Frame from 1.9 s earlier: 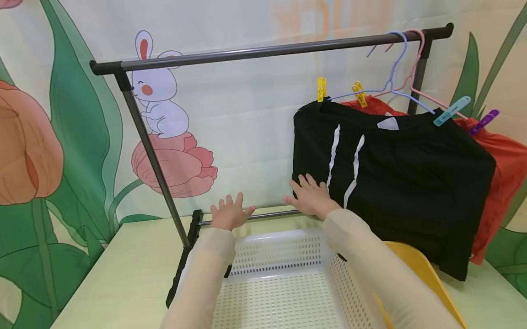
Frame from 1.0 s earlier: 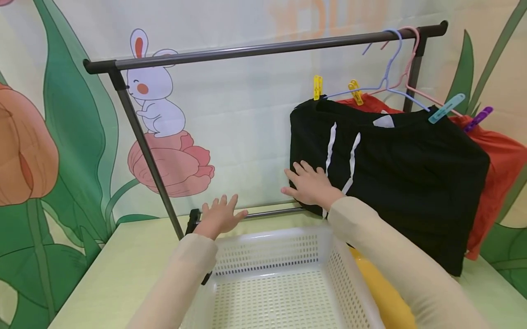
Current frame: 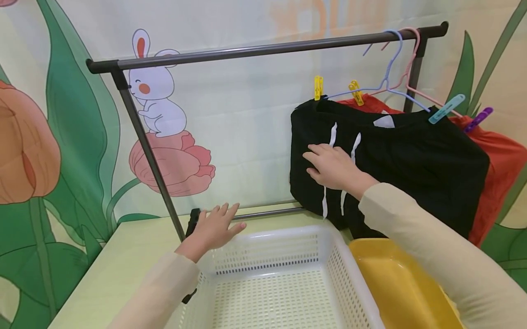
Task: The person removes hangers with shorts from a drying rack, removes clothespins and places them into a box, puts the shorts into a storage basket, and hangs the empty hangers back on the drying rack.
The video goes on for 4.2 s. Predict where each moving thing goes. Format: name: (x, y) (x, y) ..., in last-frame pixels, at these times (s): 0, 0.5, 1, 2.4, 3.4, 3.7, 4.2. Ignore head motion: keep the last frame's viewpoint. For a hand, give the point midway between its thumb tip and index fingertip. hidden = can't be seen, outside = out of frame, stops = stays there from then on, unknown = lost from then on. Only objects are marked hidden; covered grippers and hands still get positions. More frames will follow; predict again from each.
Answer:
left hand: (239, 209) (235, 211) (228, 215) (210, 233) (200, 246) stops
right hand: (296, 163) (308, 154) (324, 137) (368, 107) (374, 105) (377, 102) (378, 103)

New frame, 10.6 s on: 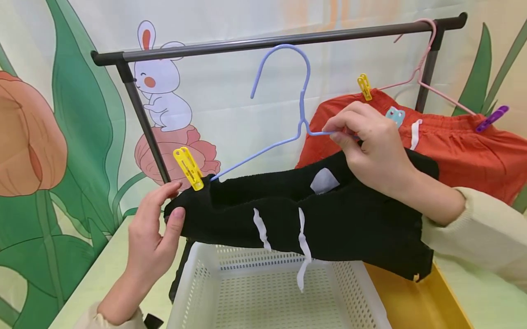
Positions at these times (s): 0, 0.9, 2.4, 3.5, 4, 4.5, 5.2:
black shorts with white drawstrings: (303, 219) (287, 247) (282, 277) (271, 275) (256, 276) (244, 291) (242, 296)
blue wire hanger: (303, 128) (294, 157) (292, 206) (267, 202) (254, 204) (255, 224) (260, 231)
light blue clothespin: (394, 117) (372, 155) (352, 233) (333, 214) (321, 213) (317, 237) (319, 244)
yellow clothespin: (189, 168) (183, 189) (194, 225) (168, 228) (150, 232) (146, 240) (160, 243)
left hand: (185, 191) (187, 210) (195, 243) (176, 247) (160, 250) (152, 258) (163, 259)
right hand: (317, 135) (304, 165) (301, 211) (334, 197) (334, 211) (326, 219) (318, 228)

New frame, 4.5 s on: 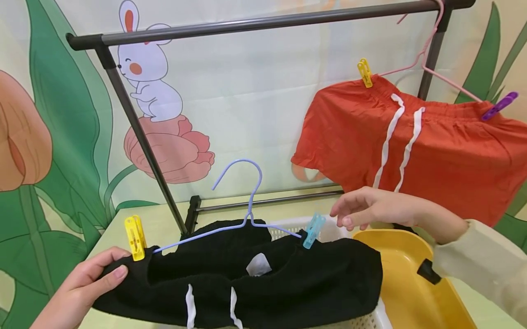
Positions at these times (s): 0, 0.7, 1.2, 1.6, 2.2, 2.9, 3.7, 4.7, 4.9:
black shorts with white drawstrings: (239, 288) (237, 293) (238, 293) (239, 292) (241, 289) (244, 285) hidden (251, 278) (251, 278)
light blue clothespin: (314, 231) (316, 239) (316, 238) (315, 236) (314, 226) (318, 222) (326, 214) (329, 209) (329, 208)
yellow clothespin: (135, 238) (150, 241) (152, 243) (151, 244) (149, 241) (152, 240) hidden (155, 240) (155, 240)
left hand: (142, 256) (154, 257) (156, 257) stops
right hand: (324, 214) (315, 223) (313, 222) (310, 221) (307, 212) (311, 207) (319, 201) (323, 198) (323, 197)

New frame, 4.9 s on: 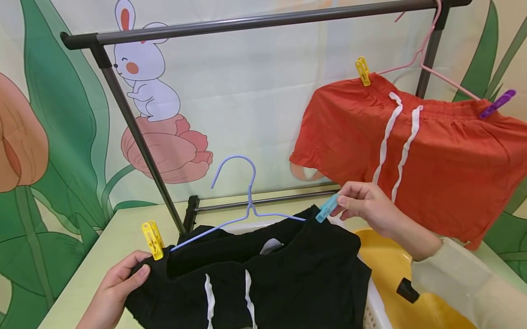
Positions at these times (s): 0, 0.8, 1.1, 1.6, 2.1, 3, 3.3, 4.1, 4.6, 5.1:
light blue clothespin: (328, 207) (329, 201) (342, 189) (347, 189) (356, 194) (366, 207) (366, 214) (367, 233) (369, 243) (371, 251)
right hand: (322, 197) (325, 191) (336, 184) (342, 185) (348, 187) (351, 193) (350, 198) (348, 215) (347, 224) (347, 232)

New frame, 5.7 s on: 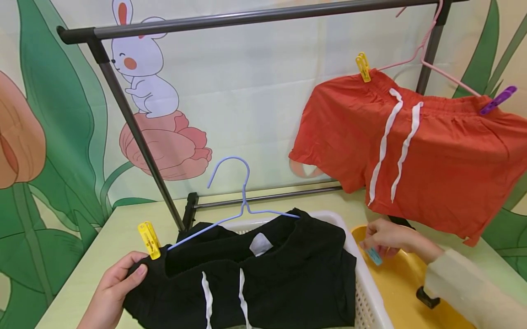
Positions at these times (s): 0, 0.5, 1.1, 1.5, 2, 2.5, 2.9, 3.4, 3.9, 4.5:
light blue clothespin: (373, 255) (376, 264) stops
right hand: (347, 235) (349, 243) (349, 249) (350, 249) (350, 250) (350, 249) (351, 244) (350, 235) (347, 225) (340, 214)

